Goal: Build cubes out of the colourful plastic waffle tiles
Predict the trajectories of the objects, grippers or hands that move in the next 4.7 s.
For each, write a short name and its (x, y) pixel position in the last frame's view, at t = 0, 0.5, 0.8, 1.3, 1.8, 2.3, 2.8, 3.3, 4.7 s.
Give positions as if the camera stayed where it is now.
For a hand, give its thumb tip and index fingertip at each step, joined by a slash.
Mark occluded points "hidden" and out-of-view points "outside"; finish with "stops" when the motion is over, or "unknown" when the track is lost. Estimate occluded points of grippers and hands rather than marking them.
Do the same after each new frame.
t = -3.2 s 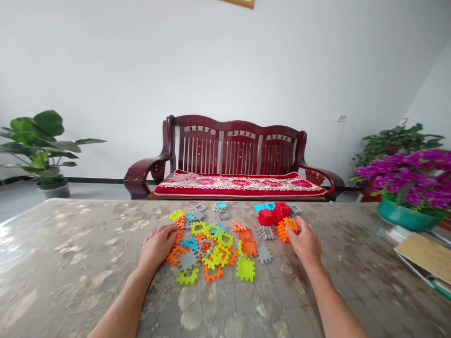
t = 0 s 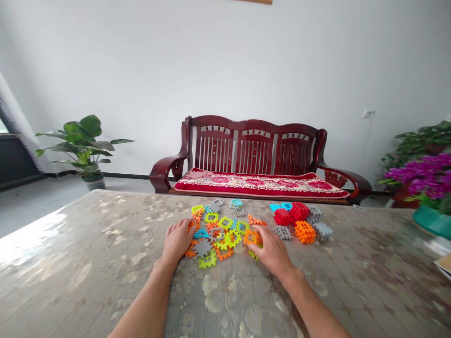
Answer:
orange waffle tile with cut-outs: (252, 238) (264, 235) (264, 234) (292, 221) (303, 226) (304, 226) (307, 229) stops
right hand: (255, 244)/(251, 228) (270, 240)/(266, 225) (264, 240)/(266, 228) (291, 225)/(291, 213) (302, 227)/(308, 216) (303, 228)/(310, 216) (308, 234)/(314, 221) (277, 233)/(273, 227) (228, 249)/(225, 228)

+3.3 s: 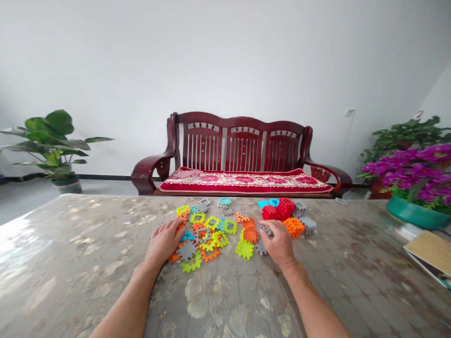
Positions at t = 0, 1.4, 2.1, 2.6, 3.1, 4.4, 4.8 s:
solid orange waffle tile: hidden hidden (237, 232) (248, 233) (252, 227) (293, 245) (298, 245)
right hand: (264, 230)/(260, 224) (214, 250)/(211, 228) (242, 238)/(242, 220) (251, 241)/(253, 225) (256, 236)/(258, 219) (296, 250)/(298, 241) (303, 250)/(306, 239)

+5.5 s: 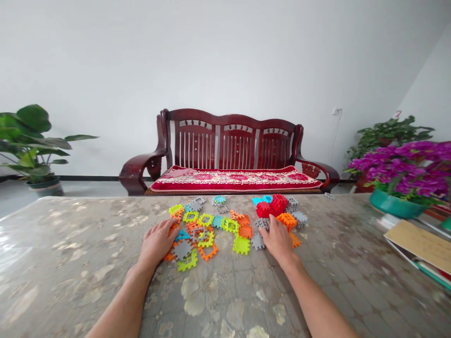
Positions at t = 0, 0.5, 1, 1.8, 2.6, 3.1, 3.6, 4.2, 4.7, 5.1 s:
solid grey waffle tile: (257, 241) (257, 241) (257, 241) (257, 241) (256, 242) (265, 239) (260, 242) (303, 216) (301, 216) (300, 217)
right hand: (264, 228)/(270, 216) (267, 228)/(272, 213) (263, 227)/(269, 215) (261, 234)/(259, 228) (257, 247)/(255, 231) (269, 246)/(269, 230) (267, 249)/(264, 228) (303, 219)/(315, 209) (299, 220)/(309, 209) (302, 217)/(312, 208)

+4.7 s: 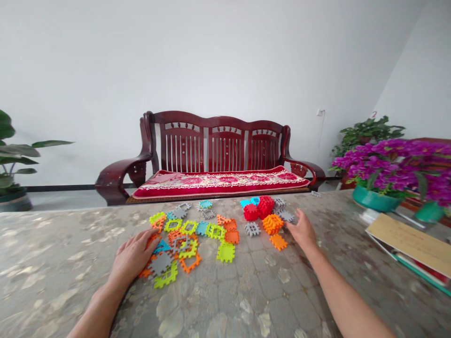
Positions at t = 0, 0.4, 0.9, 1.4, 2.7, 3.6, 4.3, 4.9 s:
solid orange waffle tile: hidden hidden hidden hidden hidden (157, 241) (154, 238) (192, 240)
left hand: (157, 239)/(159, 232) (158, 238)/(159, 232) (158, 240)/(162, 234) (150, 237)/(157, 228) (155, 242)/(150, 236) (158, 247)/(154, 237) (152, 244)/(151, 236) (192, 237)/(184, 236)
right hand: (286, 221)/(296, 209) (289, 218)/(298, 208) (233, 243)/(228, 229) (234, 248)/(226, 239) (236, 242)/(230, 236) (235, 242)/(229, 237) (235, 242)/(229, 237) (228, 244)/(225, 234)

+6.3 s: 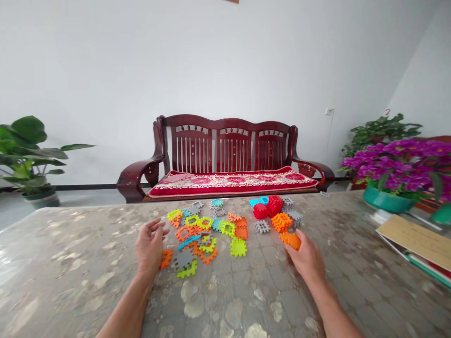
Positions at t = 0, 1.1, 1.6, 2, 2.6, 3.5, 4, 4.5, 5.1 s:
orange waffle frame tile: (166, 258) (166, 258) (166, 258) (166, 258) (163, 259) (157, 235) (155, 231) stops
left hand: (164, 226)/(162, 221) (163, 229)/(162, 223) (178, 232)/(179, 231) (164, 258)/(166, 247) (158, 268)/(158, 254) (161, 236)/(156, 244) (159, 235)/(155, 241) (157, 236)/(154, 239) (156, 235)/(155, 232)
right hand: (289, 245)/(295, 230) (284, 240)/(284, 228) (266, 247)/(260, 241) (264, 246)/(259, 242) stops

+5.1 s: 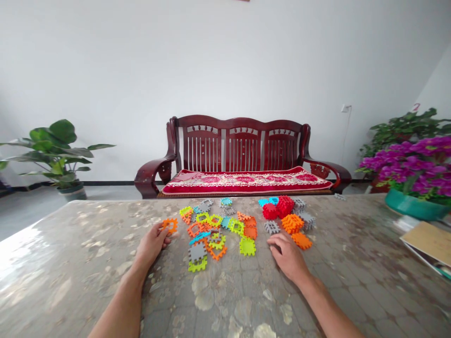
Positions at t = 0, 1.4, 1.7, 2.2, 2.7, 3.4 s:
orange waffle frame tile: (169, 225) (187, 225) (187, 225) (186, 221) (189, 222) (191, 224)
left hand: (170, 229)/(169, 226) (186, 224)/(187, 223) (187, 225)/(185, 220) (185, 231)/(184, 219) (187, 231)/(187, 219) (188, 230)/(188, 220)

